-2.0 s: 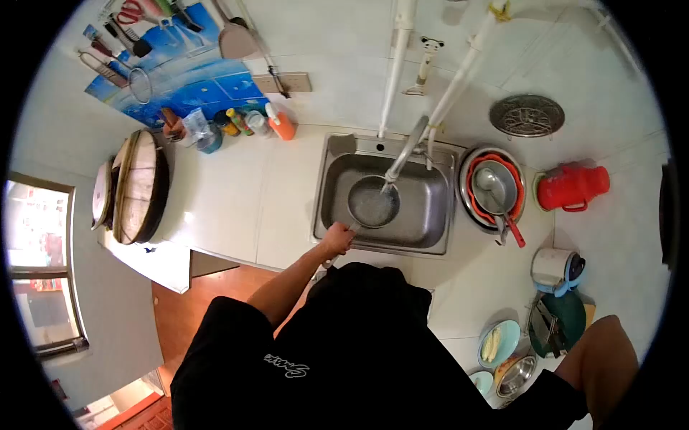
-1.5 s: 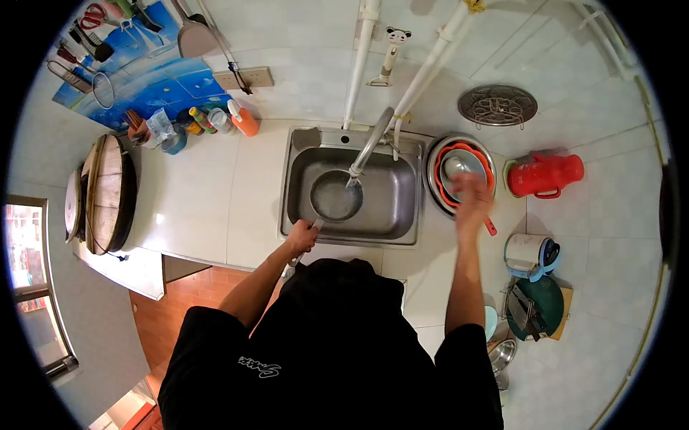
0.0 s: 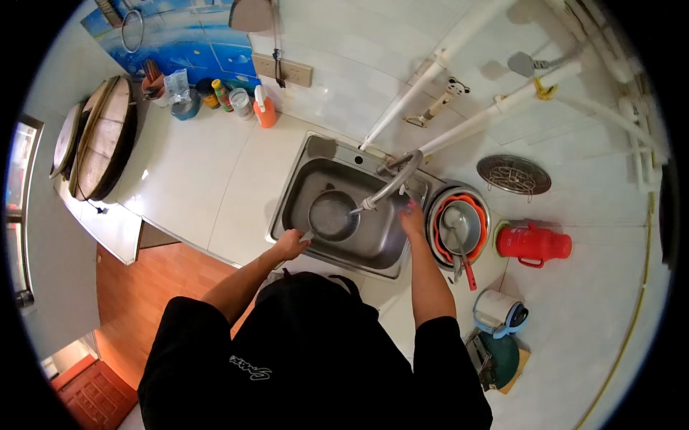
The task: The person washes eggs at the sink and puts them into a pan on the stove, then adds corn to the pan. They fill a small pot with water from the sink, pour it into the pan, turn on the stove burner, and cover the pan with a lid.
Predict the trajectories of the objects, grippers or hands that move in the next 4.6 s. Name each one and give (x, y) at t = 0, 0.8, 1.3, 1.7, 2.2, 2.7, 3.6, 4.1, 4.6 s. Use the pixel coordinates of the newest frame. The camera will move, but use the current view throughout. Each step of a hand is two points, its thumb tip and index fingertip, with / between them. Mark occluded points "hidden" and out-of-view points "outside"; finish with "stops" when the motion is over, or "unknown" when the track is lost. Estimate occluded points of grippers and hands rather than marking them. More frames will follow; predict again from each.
small steel saucepan: (333, 216) (331, 215) (333, 216) (333, 214) (329, 213) (334, 214) (337, 221) (344, 284) (314, 419)
left hand: (310, 239)/(301, 238) (308, 238)/(303, 235) (310, 239)/(303, 238) (310, 239)/(307, 233) (307, 237)/(305, 232) (310, 236)/(302, 237) (309, 236)/(300, 236) (307, 281)/(297, 280) (288, 408)/(282, 405)
right hand: (403, 207)/(411, 197) (398, 196)/(413, 187) (397, 194)/(404, 187) (390, 193)/(393, 188) (391, 237)/(391, 233) (384, 322)/(382, 318) (350, 364)/(352, 360) (286, 381)/(288, 379) (251, 403)/(254, 401)

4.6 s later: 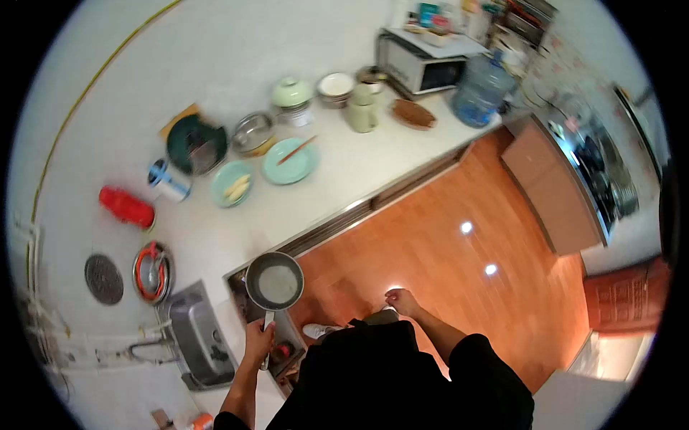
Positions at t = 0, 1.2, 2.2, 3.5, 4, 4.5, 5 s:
small steel saucepan: (274, 282) (596, 221) (639, 199) (628, 201) stops
left hand: (274, 321)/(272, 329) (584, 219)/(582, 220) (634, 203)/(632, 204) stops
right hand: (388, 298)/(387, 294) (589, 218)/(585, 216) (635, 199)/(633, 200) (627, 202)/(627, 204) stops

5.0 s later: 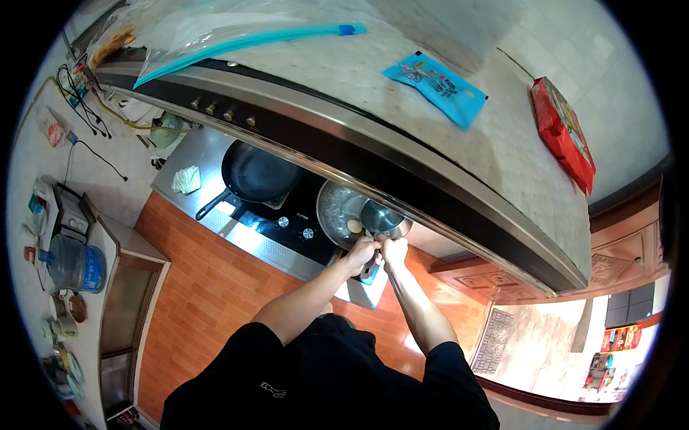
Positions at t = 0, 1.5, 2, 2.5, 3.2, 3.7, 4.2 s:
small steel saucepan: (385, 218) (385, 203) (377, 202) (376, 212) (151, 173) (164, 146) (158, 157)
left hand: (380, 241)/(382, 246) (342, 248)/(350, 247) (233, 341)/(236, 345) (214, 343)/(219, 344) (189, 379)/(194, 381) (159, 361)/(162, 359) (154, 361)/(158, 360)
right hand: (383, 232)/(384, 236) (383, 226)/(394, 224) (393, 229)/(400, 225) (381, 234)/(382, 242) (188, 195)/(189, 195) (193, 166)/(200, 162) (178, 155)/(181, 157)

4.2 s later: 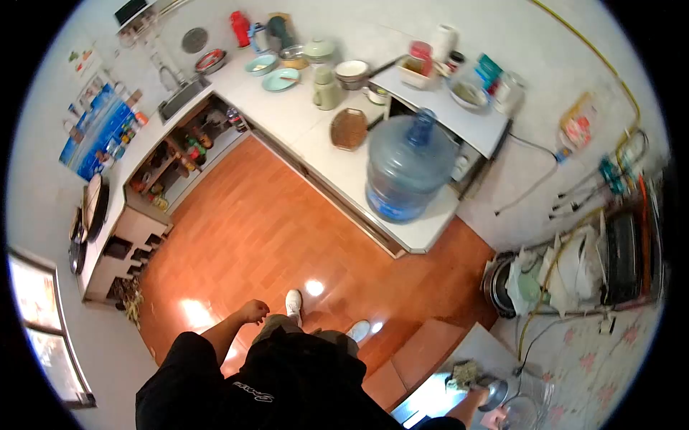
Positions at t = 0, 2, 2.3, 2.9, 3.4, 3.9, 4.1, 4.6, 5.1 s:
husked corn cob: (259, 66) (232, 42) (240, 36) (233, 26) (189, 41) (126, 133) (123, 177) (103, 346) outside
husked corn cob: (261, 69) (229, 46) (237, 40) (230, 28) (191, 39) (132, 129) (135, 168) (135, 339) outside
left hand: (266, 309)/(268, 310) (174, 109)/(177, 109) (178, 116)/(180, 118) (193, 97)/(195, 99) (208, 66)/(213, 68) (173, 153)/(176, 161) (182, 187)/(184, 196) (210, 344)/(216, 346) outside
right hand: (490, 381)/(487, 379) (245, 65)/(251, 60) (252, 69)/(255, 65) (243, 39)/(249, 40) (199, 60)/(214, 58) (167, 158)/(176, 159) (174, 201)/(184, 209) (182, 359)/(190, 363) outside

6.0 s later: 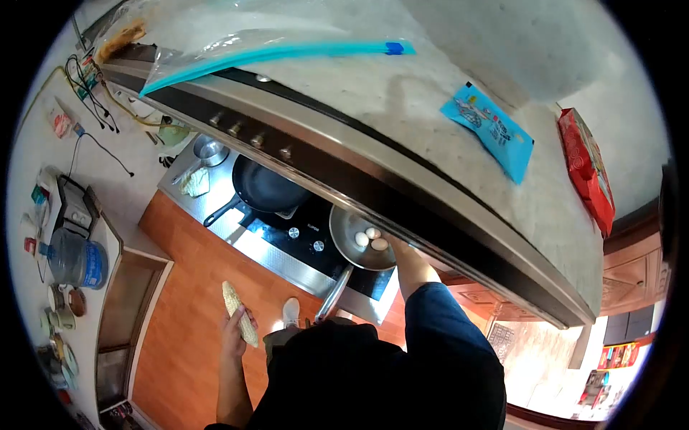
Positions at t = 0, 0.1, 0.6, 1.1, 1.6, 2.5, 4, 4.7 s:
husked corn cob: (239, 313) (249, 310) (329, 261) (372, 231) (351, 217) hidden (356, 224) (356, 224)
left hand: (240, 302)/(242, 303) (246, 301)/(253, 303) (325, 251)/(335, 249) (331, 248)/(334, 243) (254, 305)/(256, 305) (254, 311)/(258, 304) (253, 380)/(250, 375) (155, 392)/(159, 395)
right hand: (389, 220)/(393, 215) (387, 222)/(390, 216) (338, 275)/(347, 258) (375, 241)/(380, 225) (376, 211)/(379, 202) (395, 227)/(399, 221) (254, 348)/(246, 358) (159, 286)/(160, 287)

